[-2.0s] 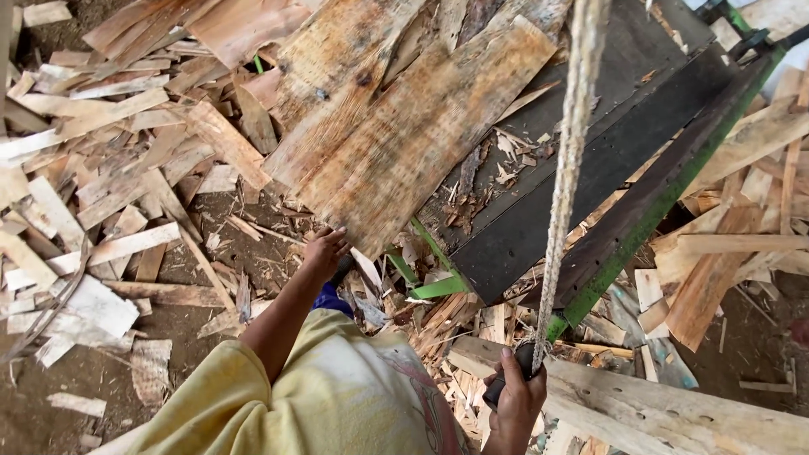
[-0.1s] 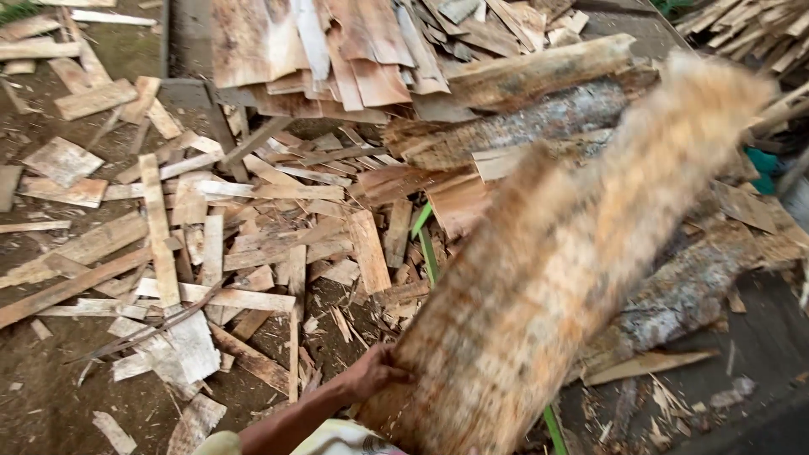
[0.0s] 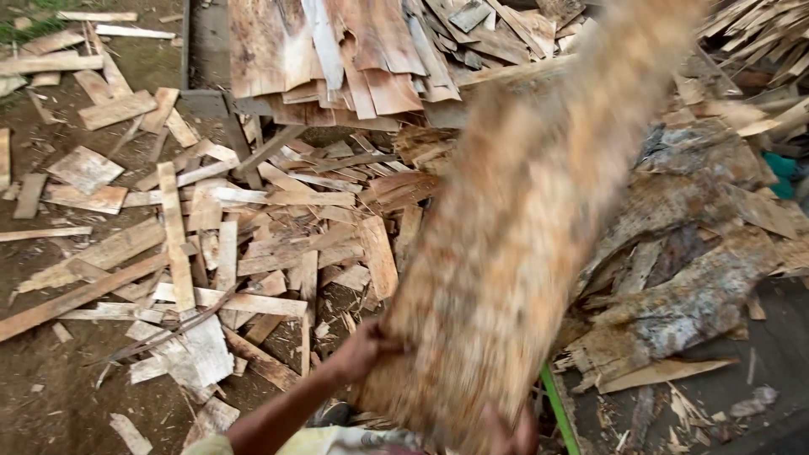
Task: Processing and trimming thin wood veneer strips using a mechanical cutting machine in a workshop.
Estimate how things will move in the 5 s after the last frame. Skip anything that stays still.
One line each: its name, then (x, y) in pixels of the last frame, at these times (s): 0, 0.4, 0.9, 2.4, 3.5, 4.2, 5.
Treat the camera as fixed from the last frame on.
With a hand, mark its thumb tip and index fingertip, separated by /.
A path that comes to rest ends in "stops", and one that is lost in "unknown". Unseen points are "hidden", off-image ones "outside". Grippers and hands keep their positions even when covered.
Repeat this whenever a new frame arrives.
wide tan veneer sheet: (506, 227) (357, 1) (357, 1) (357, 1) (357, 1) hidden hidden
long veneer strip with grey mottling: (680, 306) (680, 306) (680, 306) (680, 306) (795, 320) outside outside
left hand: (409, 339)/(411, 334) (265, 82)/(262, 82) (298, 404)/(299, 406) (421, 351)/(424, 352) (423, 304)/(419, 301) (535, 386)/(537, 354) (592, 421)/(583, 437)
right hand: (487, 396)/(519, 364) (438, 132)/(460, 91) unknown

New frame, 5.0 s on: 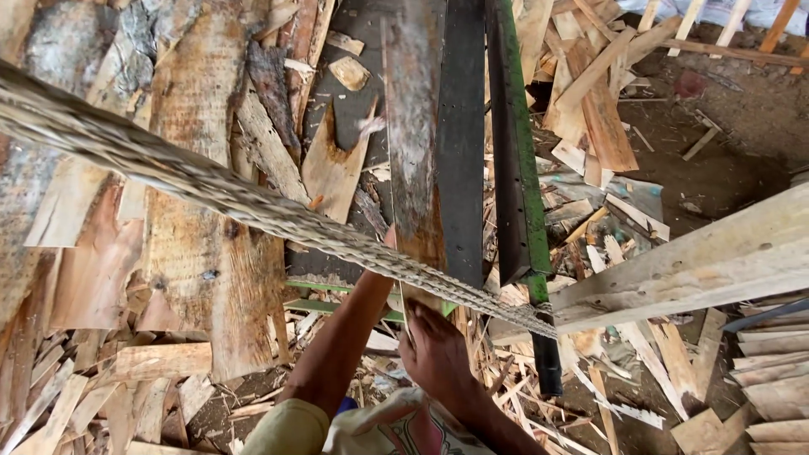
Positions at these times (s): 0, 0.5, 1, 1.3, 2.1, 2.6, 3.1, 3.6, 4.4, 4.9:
long veneer strip with grey mottling: (415, 133) (427, 184) (434, 194) (455, 185) (447, 170) (445, 164) (435, 170) (414, 187) (426, 193) (427, 191)
green cutter blade lever with black handle: (518, 164) (518, 164) (508, 171) (527, 174) (508, 175) (496, 187) (503, 189) (508, 181) stops
left hand: (368, 241)/(392, 247) (401, 302)/(410, 311) (418, 296)/(421, 299) (433, 294)/(432, 294) (431, 256)/(431, 254) (428, 255)/(428, 259) (408, 264)/(405, 263) (375, 286)/(372, 292) (394, 292)/(394, 290) (460, 264)/(428, 237)
right hand: (404, 335)/(408, 318) (423, 353)/(426, 339) (550, 345)/(541, 320) (535, 346)/(538, 320) (525, 338)/(529, 329) (511, 338)/(502, 333) (511, 354)/(515, 334) (518, 342)/(521, 330) (519, 348)/(523, 334) (517, 344)/(523, 327)

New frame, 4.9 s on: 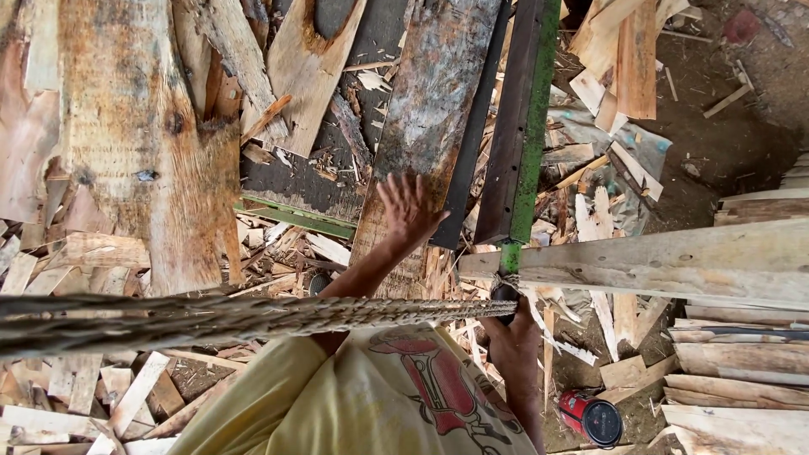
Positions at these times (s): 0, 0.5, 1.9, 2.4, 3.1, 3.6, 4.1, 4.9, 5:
long veneer strip with grey mottling: (427, 120) (429, 103) (378, 107) (441, 134) (448, 101) (449, 96) (448, 104) stops
green cutter blade lever with black handle: (522, 126) (527, 121) (522, 124) (523, 123) (513, 132) (509, 132) (506, 127) (502, 148) (502, 144)
left hand: (448, 211)/(420, 174) (430, 192)/(431, 171) (346, 196)/(349, 195) (402, 187)/(391, 192) (397, 209)/(390, 181) (406, 203)/(396, 181) (410, 205)/(397, 183) (404, 205)/(396, 184) (401, 205)/(398, 185)
right hand: (485, 316)/(496, 298) (481, 314)/(494, 305) (483, 313)/(494, 300) (482, 315)/(496, 302) (479, 315)/(493, 296) (474, 308)/(487, 287) (468, 306)/(481, 293) (448, 304)/(465, 294) (456, 305)/(468, 293)

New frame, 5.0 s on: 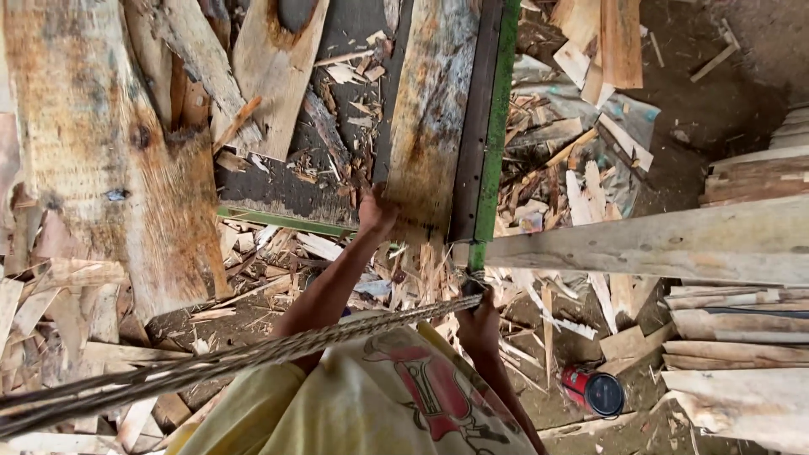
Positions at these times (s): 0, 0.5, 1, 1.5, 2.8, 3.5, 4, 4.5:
long veneer strip with grey mottling: (432, 95) (424, 108) (430, 114) (444, 111) (251, 91) (224, 104) (239, 101) (236, 97)
green cutter blade lever with black handle: (489, 126) (506, 111) (520, 101) (520, 101) (521, 131) (508, 134) (527, 130) (492, 143)
left hand: (393, 200)/(387, 179) (376, 239)/(371, 214) (377, 247)/(381, 236) (421, 180)/(389, 146) (332, 156)/(337, 155) (299, 134)/(294, 134) (320, 137)/(322, 139) (321, 139)/(320, 140)
right hand: (460, 296)/(471, 283) (482, 309)/(489, 298) (454, 315)/(454, 310) (425, 289)/(440, 267) (549, 301)/(524, 287) (502, 296)/(488, 290) (516, 305)/(523, 297) (458, 301)/(470, 288)

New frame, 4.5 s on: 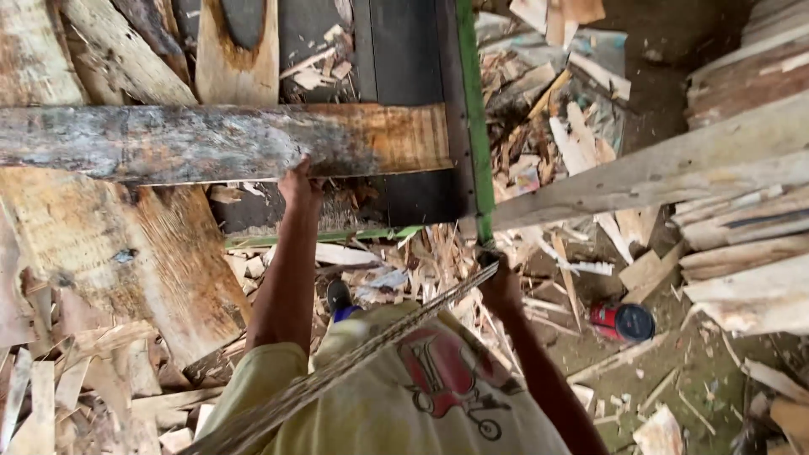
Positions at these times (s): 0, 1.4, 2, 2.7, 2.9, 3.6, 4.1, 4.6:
long veneer strip with grey mottling: (209, 143) (381, 133) (370, 98) (300, 156) (290, 157) (241, 198) (140, 233) (163, 152)
green cutter blade lever with black handle: (465, 114) (480, 82) (481, 91) (481, 80) (472, 66) (477, 69) (478, 88) (473, 118)
left hand: (301, 159)/(300, 160) (345, 258)/(350, 248) (313, 264)/(309, 250) (319, 273)/(327, 269) (318, 260)/(327, 250) (193, 290)/(209, 264) (135, 282)/(139, 273) (74, 191)/(69, 183)
right hand: (477, 274)/(485, 258) (506, 273)/(516, 252) (503, 266)/(511, 244) (506, 276)/(509, 266) (510, 281)/(513, 262) (514, 286)/(519, 264) (516, 290)/(514, 279) (499, 279)/(500, 260)

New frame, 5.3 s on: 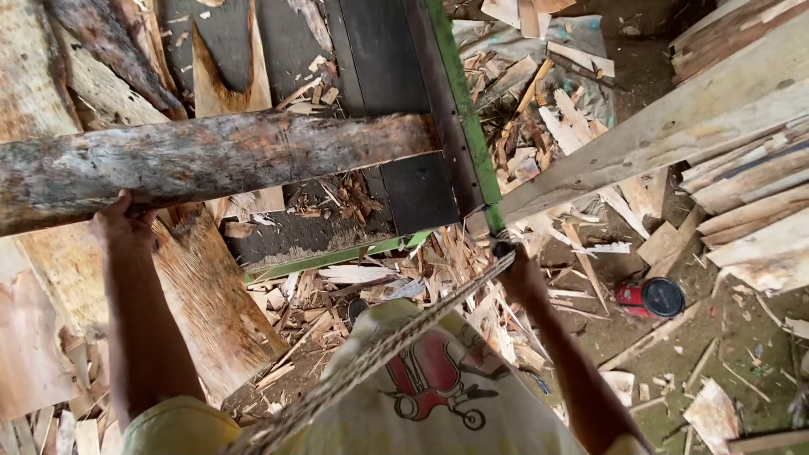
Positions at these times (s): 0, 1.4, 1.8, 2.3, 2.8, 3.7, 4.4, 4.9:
long veneer strip with grey mottling: (177, 162) (198, 165) (153, 146) (214, 183) (148, 209) (157, 188) (146, 246) (175, 170)
green cutter blade lever with black handle: (453, 107) (459, 39) (445, 64) (462, 38) (459, 45) (454, 46) (437, 52) (441, 70)
left hand: (122, 195)/(120, 190) (139, 209)/(140, 199) (97, 196)/(96, 192) (133, 240)/(141, 232) (74, 269)/(78, 256) (100, 263)/(98, 266) (119, 283)/(119, 281) (143, 203)/(143, 202)
right hand: (504, 259)/(508, 242) (521, 219)/(530, 205) (497, 226)/(504, 225) (538, 236)/(531, 202) (520, 229)/(527, 210) (515, 234)/(519, 213) (504, 233)/(522, 228) (500, 230)/(501, 224)

